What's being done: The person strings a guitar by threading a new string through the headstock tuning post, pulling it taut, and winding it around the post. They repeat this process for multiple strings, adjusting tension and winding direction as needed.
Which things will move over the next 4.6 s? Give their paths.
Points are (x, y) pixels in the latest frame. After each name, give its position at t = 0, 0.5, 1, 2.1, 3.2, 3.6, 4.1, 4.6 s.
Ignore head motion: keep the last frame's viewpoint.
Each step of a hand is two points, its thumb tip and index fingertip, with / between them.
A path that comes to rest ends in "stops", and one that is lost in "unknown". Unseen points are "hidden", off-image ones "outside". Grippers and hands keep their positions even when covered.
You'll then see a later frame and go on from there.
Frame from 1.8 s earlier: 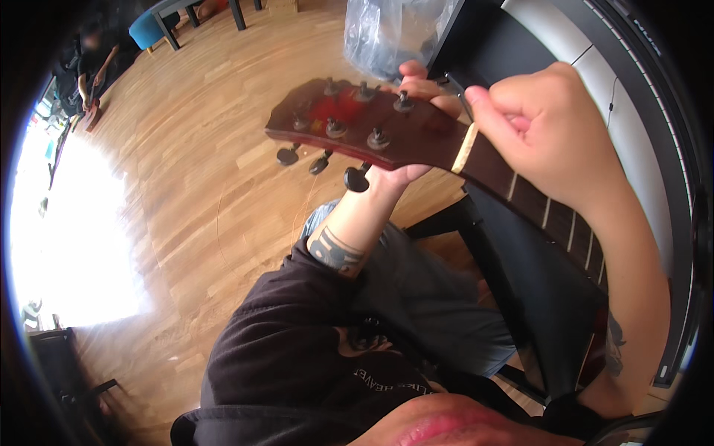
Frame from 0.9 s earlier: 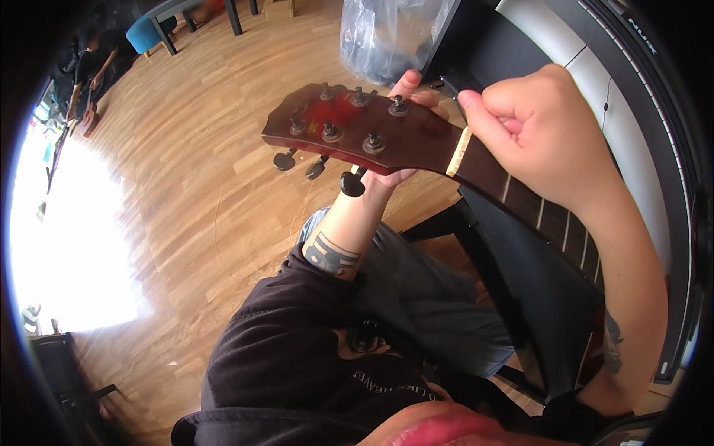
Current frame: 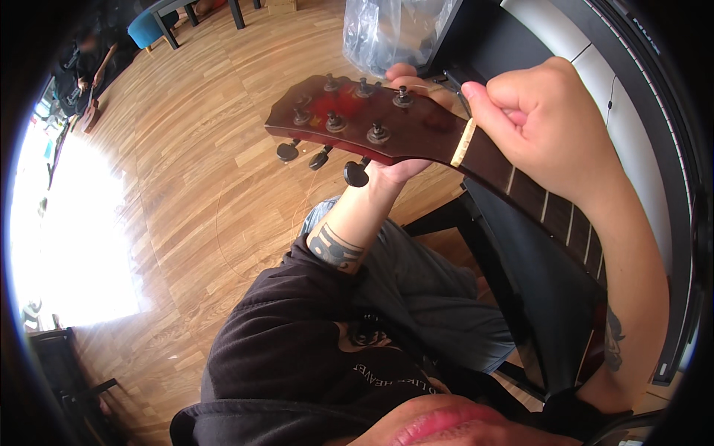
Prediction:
acoustic guitar with red-brown headstock: (491, 165) (492, 165) (496, 164) (494, 163) (499, 164) stops
left hand: (371, 93)/(396, 66) (381, 85)/(409, 63) (353, 84)/(414, 59) (363, 83)/(387, 74) (350, 81)/(398, 57) (344, 81)/(416, 56) (358, 81)/(418, 54) (349, 82)/(415, 42)

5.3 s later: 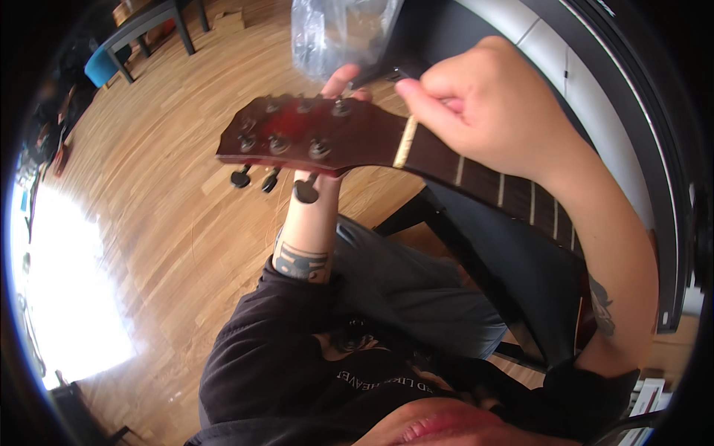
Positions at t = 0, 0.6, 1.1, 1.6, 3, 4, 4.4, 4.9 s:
left hand: (286, 109)/(354, 65) (325, 96)/(348, 65) (322, 101)/(338, 81) (320, 104)/(360, 70) (333, 93)/(358, 77) (322, 96)/(345, 62) (317, 96)/(333, 70) (315, 104)/(352, 74)
right hand: (401, 90)/(460, 114) (414, 94)/(454, 121) (415, 97)/(446, 120) (415, 96)/(446, 119) (413, 93)/(446, 117) (403, 92)/(454, 116) (401, 92)/(454, 115) (411, 92)/(448, 119)

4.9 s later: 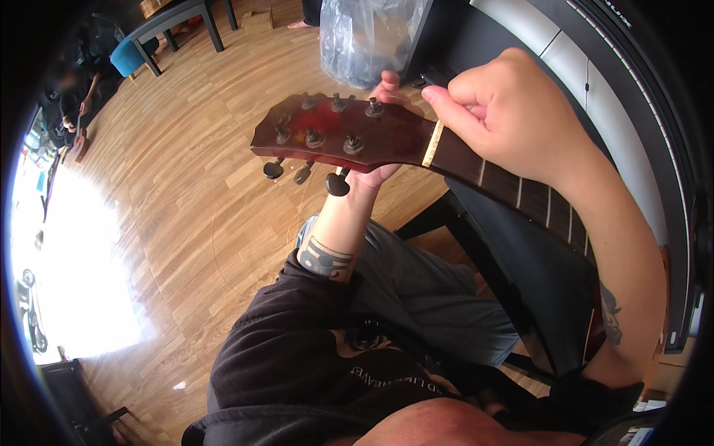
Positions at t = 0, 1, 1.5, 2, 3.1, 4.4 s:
acoustic guitar with red-brown headstock: (460, 161) (459, 159) (459, 160) (458, 159) (425, 158) (438, 158)
left hand: (345, 104)/(381, 76) (359, 92)/(366, 76) (355, 108)/(367, 84) (358, 98)/(383, 85) (355, 110)/(367, 91) (345, 91)/(359, 77)
right hand: (438, 96)/(473, 123) (432, 91)/(485, 120) (433, 94)/(478, 121) (431, 93)/(486, 119) (428, 102)/(449, 114) (429, 95)/(468, 123)

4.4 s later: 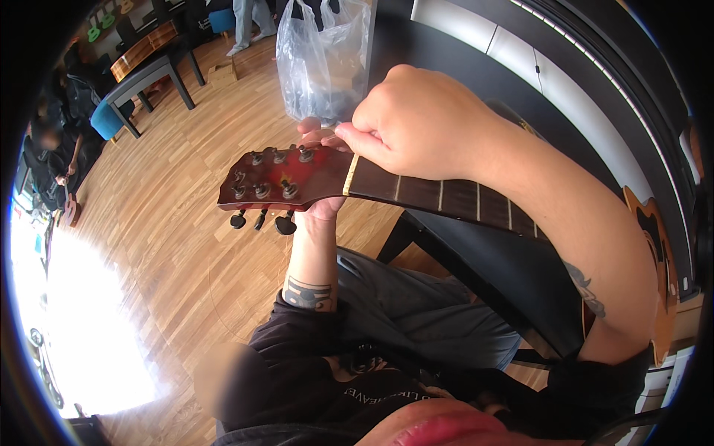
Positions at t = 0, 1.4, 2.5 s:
acoustic guitar with red-brown headstock: (377, 183) (399, 179) (400, 176)
left hand: (289, 141)/(297, 126) (303, 147)/(308, 137) (292, 147)/(315, 120)
right hand: (349, 130)/(393, 144) (355, 130)/(397, 143) (346, 129)/(410, 137)

